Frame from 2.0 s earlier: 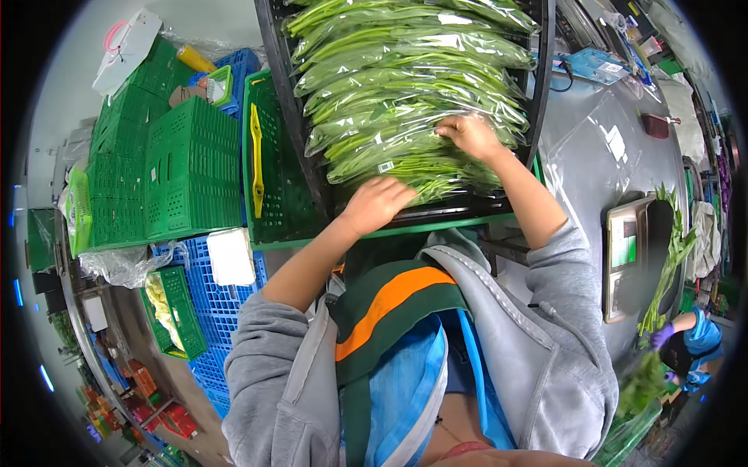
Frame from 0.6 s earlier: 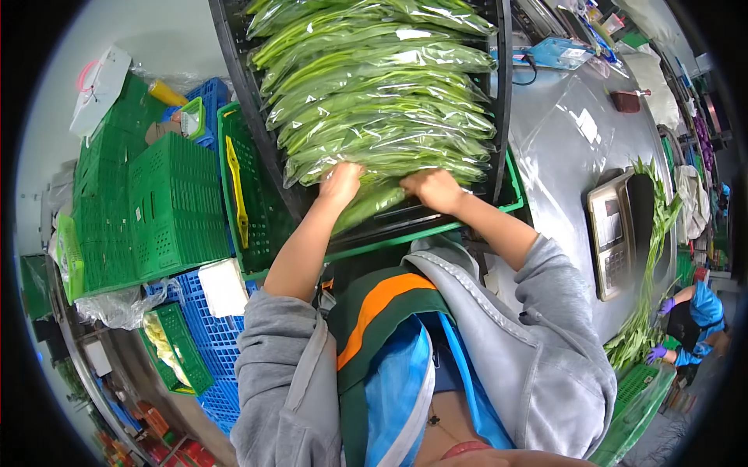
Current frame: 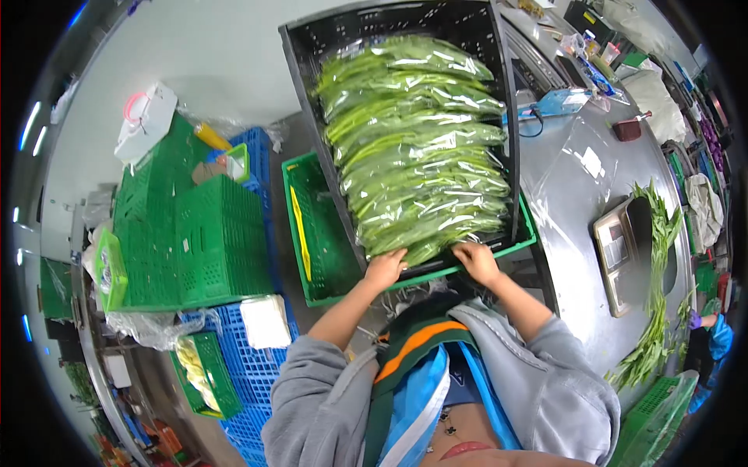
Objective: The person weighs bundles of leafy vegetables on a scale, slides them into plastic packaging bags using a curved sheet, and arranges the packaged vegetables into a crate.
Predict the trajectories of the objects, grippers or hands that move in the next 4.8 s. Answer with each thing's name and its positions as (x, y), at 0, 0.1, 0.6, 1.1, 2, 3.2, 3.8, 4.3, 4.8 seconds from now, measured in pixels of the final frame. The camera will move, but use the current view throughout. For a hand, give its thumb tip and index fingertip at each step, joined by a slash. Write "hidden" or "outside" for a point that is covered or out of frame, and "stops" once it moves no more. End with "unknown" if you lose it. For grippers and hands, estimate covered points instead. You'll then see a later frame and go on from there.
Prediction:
bagged leafy greens: (430, 243) (433, 240) (438, 242) (438, 242) (438, 242) (435, 234) (436, 238) (435, 235) (449, 234)
bagged leafy greens with blue label: (403, 58) (403, 58) (403, 58) (416, 59) (409, 77) stops
left hand: (405, 264)/(404, 250) (406, 265)/(405, 252) (425, 130)/(423, 111) (388, 63)/(391, 42) (435, 78)/(427, 67) (427, 251)/(422, 246) (419, 229)/(417, 225) (430, 257)/(431, 251) (507, 283)/(510, 281)
right hand: (457, 253)/(456, 250) (466, 266)/(465, 261) (495, 282)/(493, 276) (530, 270)/(529, 267) (506, 275)/(506, 271) (559, 292)/(564, 283) (557, 292)/(561, 288) stops

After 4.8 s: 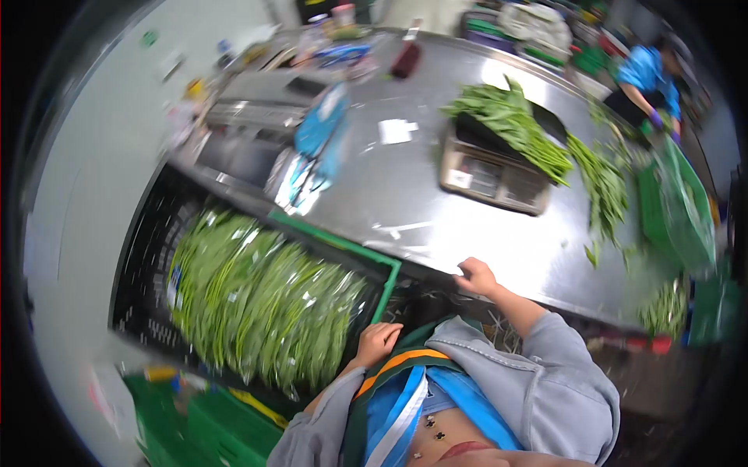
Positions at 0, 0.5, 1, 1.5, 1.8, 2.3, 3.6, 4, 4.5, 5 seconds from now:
smaller bunch of leafy greens: (601, 187) (601, 187) (601, 187) (599, 176) (593, 177) (595, 196) (547, 234) (555, 237) (580, 231) (580, 231)
curved black plastic sheet: (511, 131) (511, 131) (511, 131) (511, 131) (511, 131) (511, 131) (511, 131) (511, 131) (511, 131) (522, 147)
left hand: (398, 332)/(399, 328) (500, 272)/(502, 267) (511, 250)/(511, 250) (523, 234)/(527, 232) (524, 229)/(528, 226) (553, 206)/(559, 224) (547, 258)/(546, 256) (557, 259)/(557, 256) (526, 225)/(528, 214) (496, 159)/(508, 158)
right hand: (457, 278)/(460, 270) (483, 277)/(478, 270) (541, 244)/(538, 244) (585, 161)/(596, 144) (575, 154)/(576, 138) (594, 199)/(588, 188) (603, 154)/(606, 148) (577, 158)/(579, 135) (571, 240)/(573, 233) (545, 178)/(536, 180)

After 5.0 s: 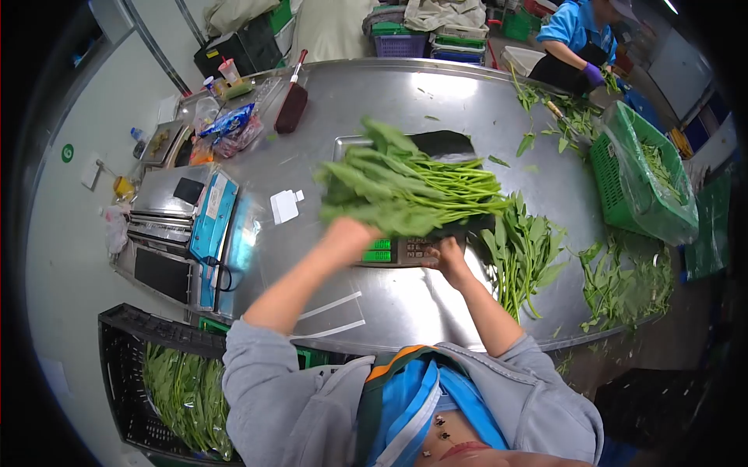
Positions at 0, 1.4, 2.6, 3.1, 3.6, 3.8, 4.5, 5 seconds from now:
bunch of leafy greens: (407, 187) (421, 335) (351, 343) (351, 329) (336, 333) (331, 294) (251, 276) (261, 268)
curved black plastic sheet: (423, 183) (417, 329) (357, 332) (347, 327) (342, 330) (319, 282) (296, 282) (304, 268)
clear plastic bag with label: (310, 263) (307, 264) (305, 285) (315, 286) (330, 312) (318, 290) (278, 319) (283, 315)
left hand: (364, 242)/(381, 233) (307, 301)/(302, 296) (359, 350)/(360, 345) (323, 353)/(316, 331) (327, 393)/(334, 395) (255, 342)/(269, 350) (192, 338)/(211, 358) (209, 337)/(229, 353)
right hand: (438, 238)/(437, 232) (422, 377)/(443, 335) (360, 380)/(352, 349) (377, 309)/(394, 298) (397, 376)/(400, 373) (380, 281)/(386, 285) (251, 333)/(259, 321) (298, 301)/(300, 294)

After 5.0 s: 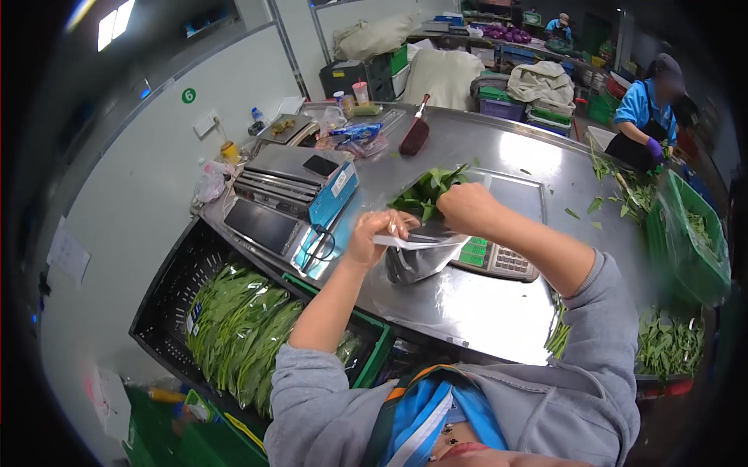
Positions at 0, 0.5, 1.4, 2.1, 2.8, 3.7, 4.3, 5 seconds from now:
bunch of leafy greens: (428, 198) (408, 206) (377, 217) (368, 271) (408, 320) (409, 322) (415, 310) (418, 324)
curved black plastic sheet: (421, 243) (418, 183) (485, 196) stops
clear plastic bag with label: (418, 249) (422, 222) (376, 212) (359, 262) (410, 318) (412, 324) (416, 310) (420, 330)
left hand: (386, 217)/(393, 237) (370, 156)/(396, 173) (276, 170)/(307, 171) (236, 258)/(259, 248) (404, 391)/(415, 393) (393, 381)/(398, 368) (387, 369)/(386, 368) (413, 394)/(417, 380)
right hand: (456, 218)/(457, 216) (439, 123)/(432, 121) (425, 266)/(419, 250) (436, 302)/(434, 274) (414, 399)/(413, 394) (467, 369)/(457, 360) (475, 353)/(475, 352) (436, 420)/(433, 412)

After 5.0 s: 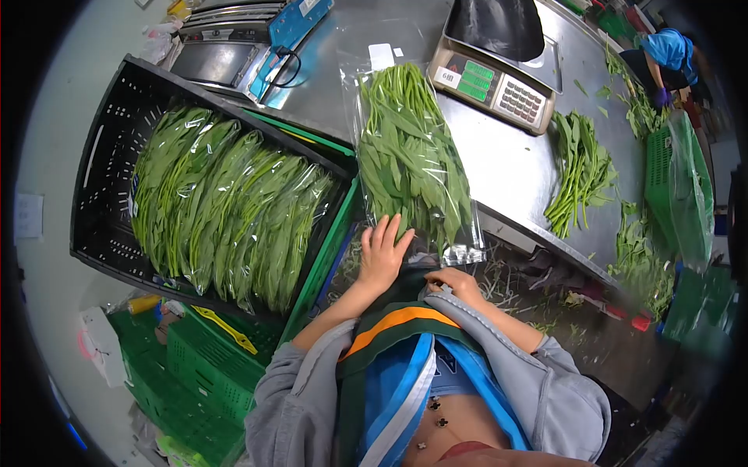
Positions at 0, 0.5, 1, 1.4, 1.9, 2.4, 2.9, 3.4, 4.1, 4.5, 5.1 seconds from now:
bunch of leafy greens: (411, 154) (414, 158) (410, 154) (412, 153) (412, 147) (415, 147) (421, 148) (422, 154) (421, 142) (412, 144) (416, 146)
left hand: (403, 250)/(409, 231) (410, 257)/(407, 253) (409, 258)/(407, 253) (411, 259)/(410, 255) (434, 168)/(437, 157) (435, 167)/(437, 154) (434, 167)/(439, 153) (445, 299)/(451, 291) (444, 196)/(445, 180) (443, 185)/(431, 176) (445, 192)/(441, 189)
right hand: (433, 288)/(429, 277) (414, 220)/(417, 212) (423, 208)/(441, 199) (417, 191)/(419, 205) (433, 197)/(426, 207) (417, 206)/(416, 210) (444, 265)/(440, 267) (507, 274)/(516, 260) (466, 238)/(468, 228) (469, 273)/(465, 264) (488, 234)/(485, 228)

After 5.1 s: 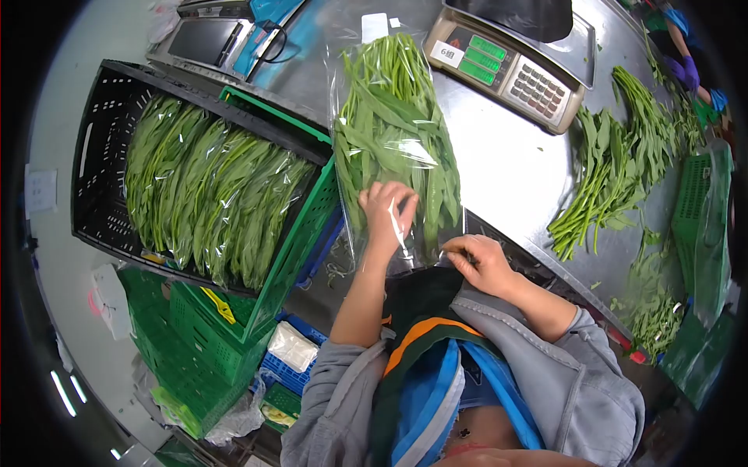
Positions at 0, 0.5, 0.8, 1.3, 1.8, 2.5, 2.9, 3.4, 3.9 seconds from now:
left hand: (412, 197)/(408, 193) (409, 266)/(408, 256) (344, 323)/(343, 308) (388, 243)/(386, 237) (358, 288)/(356, 270) (397, 254)/(409, 242) (396, 265)/(405, 260) (368, 254)/(356, 226) (347, 251)/(349, 232)
right hand: (451, 257)/(449, 250) (467, 201)/(465, 190) (439, 289)/(437, 270) (406, 275)/(428, 233) (490, 263)/(499, 243) (424, 244)/(449, 229) (411, 193)/(417, 186) (440, 259)/(467, 239) (465, 244)/(460, 225)

